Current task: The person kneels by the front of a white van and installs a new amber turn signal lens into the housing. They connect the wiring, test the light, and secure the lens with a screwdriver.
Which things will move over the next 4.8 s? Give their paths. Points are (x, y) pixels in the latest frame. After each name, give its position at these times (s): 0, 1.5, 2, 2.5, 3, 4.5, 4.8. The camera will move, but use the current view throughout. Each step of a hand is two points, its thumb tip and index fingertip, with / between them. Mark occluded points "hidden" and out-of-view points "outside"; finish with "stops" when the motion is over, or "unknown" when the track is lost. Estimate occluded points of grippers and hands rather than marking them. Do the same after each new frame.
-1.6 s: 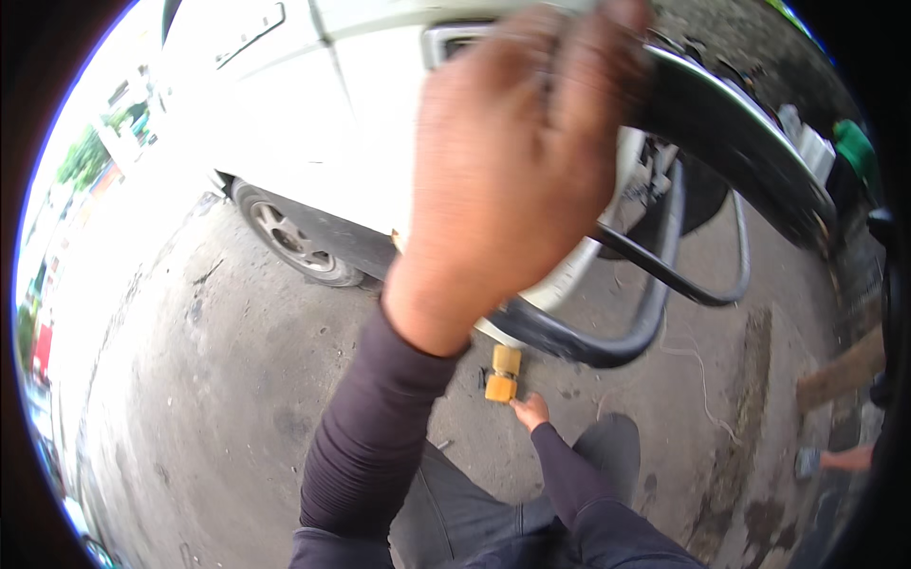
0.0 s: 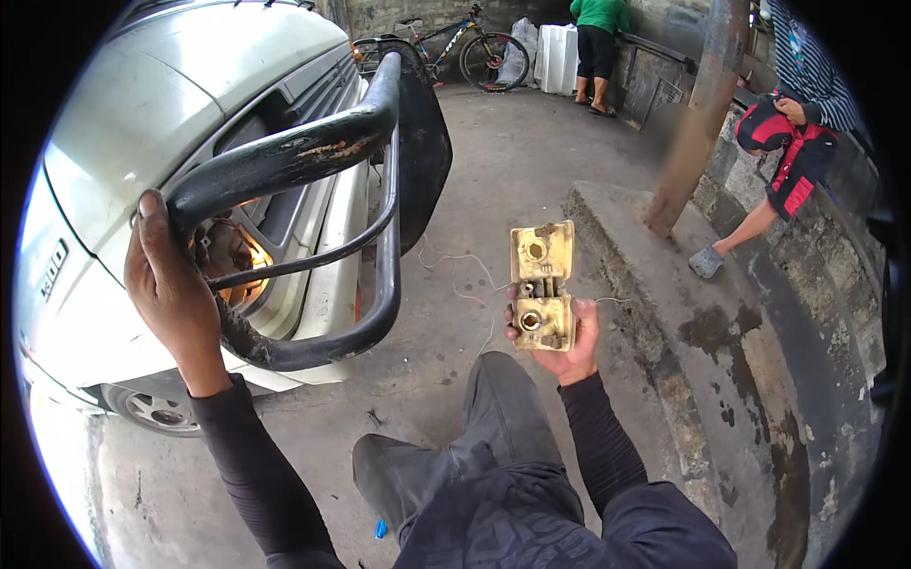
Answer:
amber turn signal lens: (542, 286) (556, 294) (550, 273) (555, 295) (536, 292) (545, 343) (553, 329)
left hand: (147, 196)/(186, 198) (146, 209)/(150, 170) (134, 201)/(153, 177) (135, 191)/(169, 198) (143, 188)/(177, 192) (424, 369)/(400, 337) (386, 339)/(356, 312)
right hand: (582, 296)/(526, 271) (591, 305)/(550, 286) (577, 298)/(544, 266) (573, 305)/(547, 282) (566, 295)/(531, 281) (561, 375)/(558, 322) (550, 374)/(568, 318)

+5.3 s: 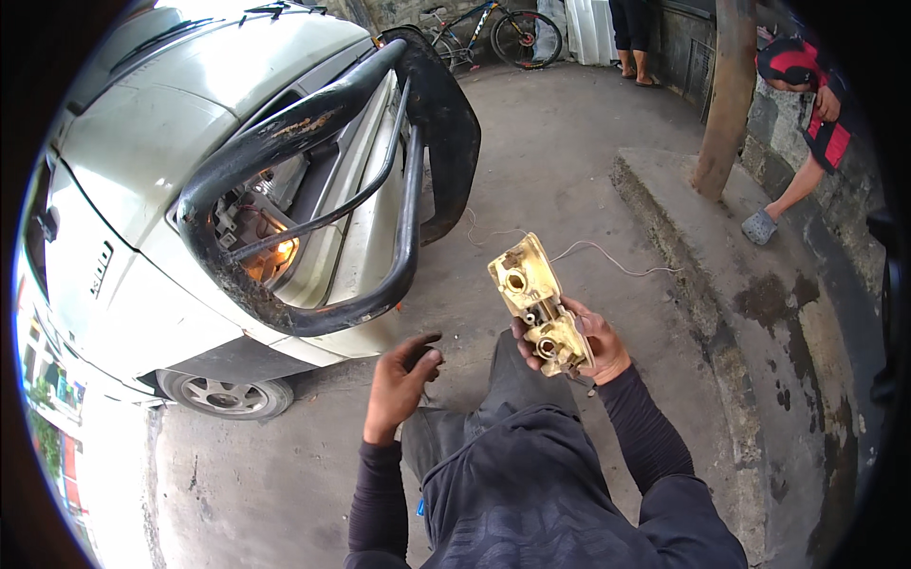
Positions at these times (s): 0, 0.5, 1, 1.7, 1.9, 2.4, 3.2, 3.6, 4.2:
amber turn signal lens: (539, 306) (525, 245) (518, 246) (388, 217) (374, 217) (350, 192) (334, 204) (346, 195) (366, 197)
left hand: (438, 353)/(438, 336) (324, 367)/(330, 357) (394, 381)/(398, 361) (230, 192)/(230, 151) (237, 201)/(240, 162) (254, 202)/(243, 155) (175, 257)/(167, 250) (308, 270)/(289, 251) (255, 318)/(246, 299)
right hand: (584, 318)/(523, 295) (568, 264)/(514, 226) (568, 270)/(513, 234) (407, 275)/(398, 186) (392, 266)/(382, 183) (355, 189)/(339, 165) (319, 246)/(330, 166) (332, 221)/(337, 159) (376, 161)/(340, 168)

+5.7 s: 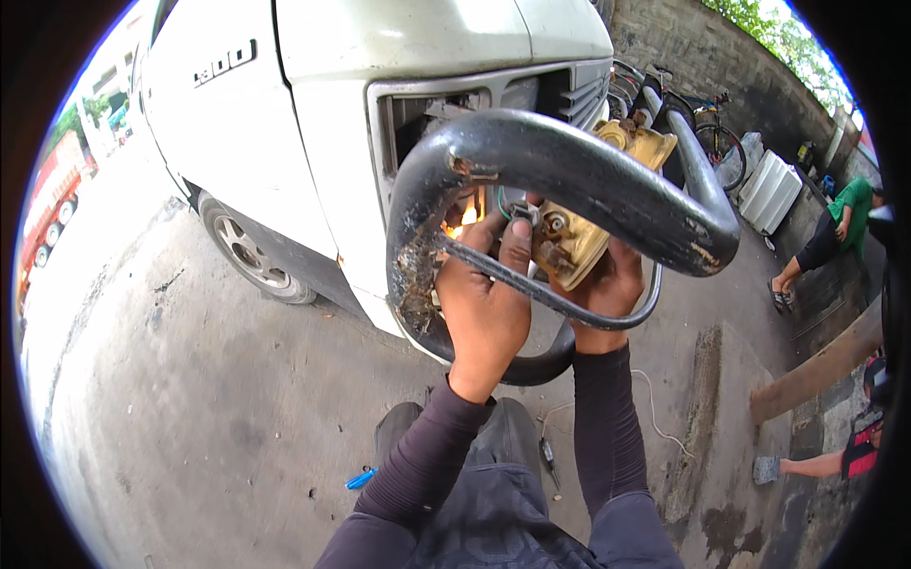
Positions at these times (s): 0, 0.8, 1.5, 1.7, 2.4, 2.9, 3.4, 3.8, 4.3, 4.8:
amber turn signal lens: (587, 228) (611, 160) (591, 219) (592, 223) (592, 205) (583, 205) (598, 208) (600, 220) (583, 218) (567, 223)
bulb socket with green wire: (521, 213) (532, 222) (536, 217) (543, 216) (547, 214) (548, 215) (549, 216) (544, 225) (537, 237) (525, 220)
left hand: (526, 227)/(521, 211) (535, 241)/(522, 221) (531, 212)/(536, 213) (539, 212)/(542, 215) (537, 225)/(534, 209) (541, 219)/(537, 220) (553, 214)/(544, 214) (537, 227)/(538, 225) (531, 231)/(527, 207) (518, 229)/(517, 216)
right hand: (613, 234)/(583, 186) (601, 257)/(584, 195) (615, 237)/(592, 191) (606, 248)/(592, 194) (589, 282)/(584, 199) (588, 259)/(584, 186) (614, 236)/(592, 185) (636, 232)/(590, 192) (627, 216)/(572, 175) (606, 207)/(558, 172)

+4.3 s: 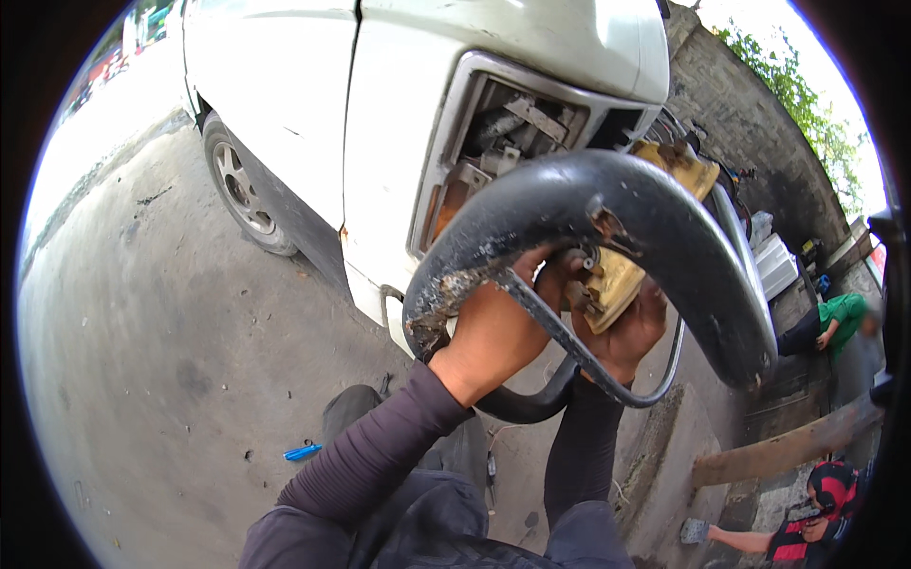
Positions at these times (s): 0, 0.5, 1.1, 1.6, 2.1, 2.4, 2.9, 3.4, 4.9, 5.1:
amber turn signal lens: (619, 270) (601, 269) (615, 203) (620, 198) (622, 222) (617, 221) (600, 266) (580, 291) (580, 283) (573, 291)
bulb socket with green wire: (572, 277) (565, 255) (532, 285) (543, 270) (548, 284) (540, 279) (540, 284) (532, 290) (518, 306) hidden
left hand: (569, 270)/(570, 242) (555, 262)/(558, 248) (354, 260)/(361, 230) (473, 177)/(557, 140) (514, 142)/(521, 158) (564, 154)/(528, 161) (580, 212)/(550, 196) (557, 220)/(538, 203) (579, 183)/(589, 171) (576, 169)/(593, 157)
right hand: (665, 284)/(620, 222) (648, 269)/(605, 213) (549, 298)/(578, 272) (578, 326)/(592, 216) (585, 336)/(587, 222) (584, 341)/(597, 222) (548, 335)/(583, 246) (553, 346)/(578, 270) (553, 333)/(617, 242) (543, 330)/(597, 250)

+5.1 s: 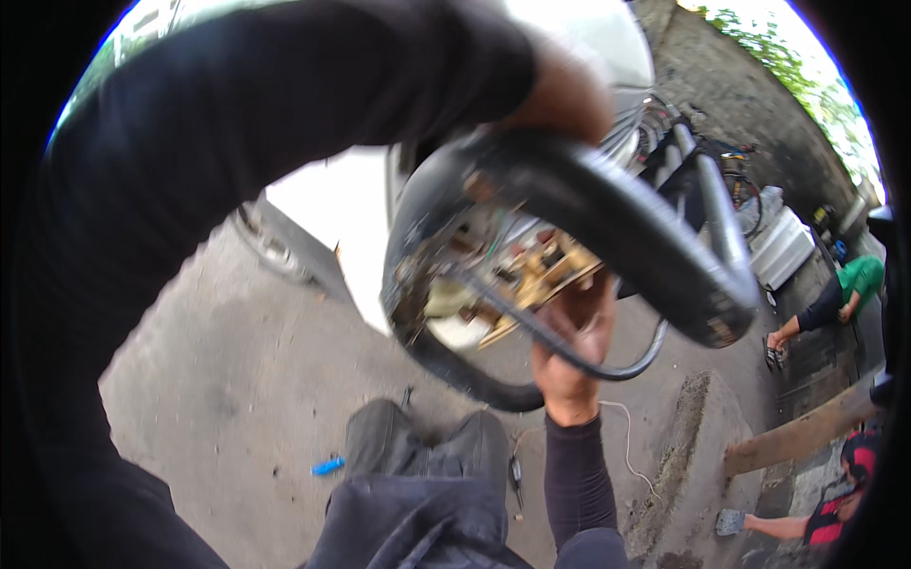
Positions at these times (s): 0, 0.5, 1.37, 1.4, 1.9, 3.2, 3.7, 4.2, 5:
amber turn signal lens: (548, 277) (574, 207) (569, 186) (569, 183) (577, 195) (544, 254) (554, 247) (573, 238) (573, 246)
glowing bulb in socket with red wire: hidden (566, 187) (536, 150) (534, 149) (547, 155) (526, 221) (526, 221) (526, 221) (525, 241)
left hand: (529, 160)/(549, 146) (529, 168)/(548, 136) (532, 157)/(540, 146) (530, 153)/(541, 142) (539, 135)/(550, 123) (522, 311)/(515, 268) (562, 276)/(535, 229) (365, 279)/(385, 250) (432, 272)/(450, 231)
right hand: (520, 318)/(570, 235) (494, 306)/(523, 252) (480, 304)/(520, 223) (481, 306)/(516, 227) (509, 290)/(540, 219) (575, 270)/(568, 229) (519, 287)/(573, 222) (537, 283)/(571, 219) (586, 274)/(562, 217)

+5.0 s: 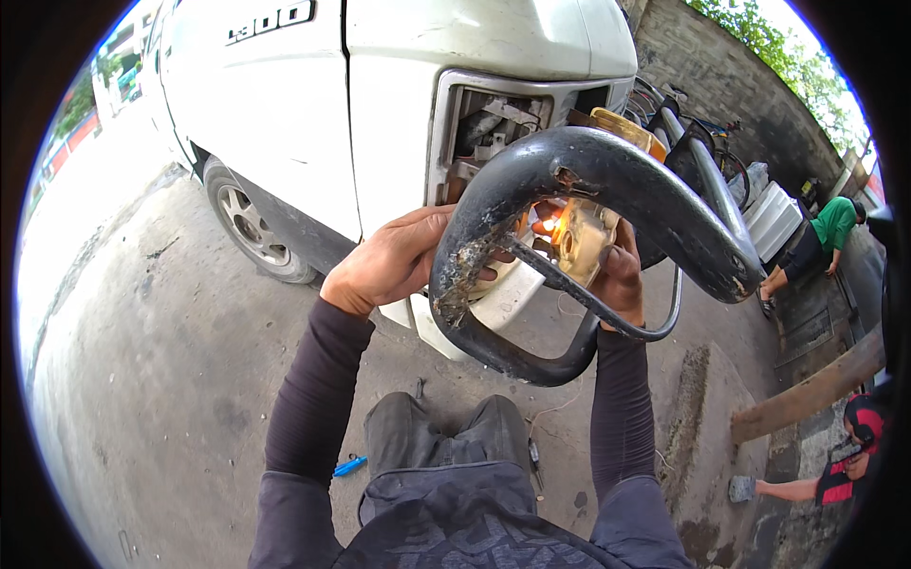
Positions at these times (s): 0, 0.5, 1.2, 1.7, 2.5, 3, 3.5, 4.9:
amber turn signal lens: (592, 228) (584, 231) (597, 233) (626, 220) (613, 212) (595, 186) (583, 181) (533, 193)
left hand: (461, 259)/(476, 219) (476, 248)/(488, 234) (481, 264)/(494, 226) (457, 197)/(513, 256) (441, 215)/(503, 237) (440, 238)/(498, 228) (453, 243)/(471, 218) (452, 258)/(465, 236)
right hand: (608, 252)/(577, 202) (593, 272)/(563, 192) (565, 283)/(590, 221) (582, 299)/(608, 232) (537, 282)/(559, 224) (513, 273)/(547, 227) (520, 257)/(528, 224) (523, 246)/(533, 226)

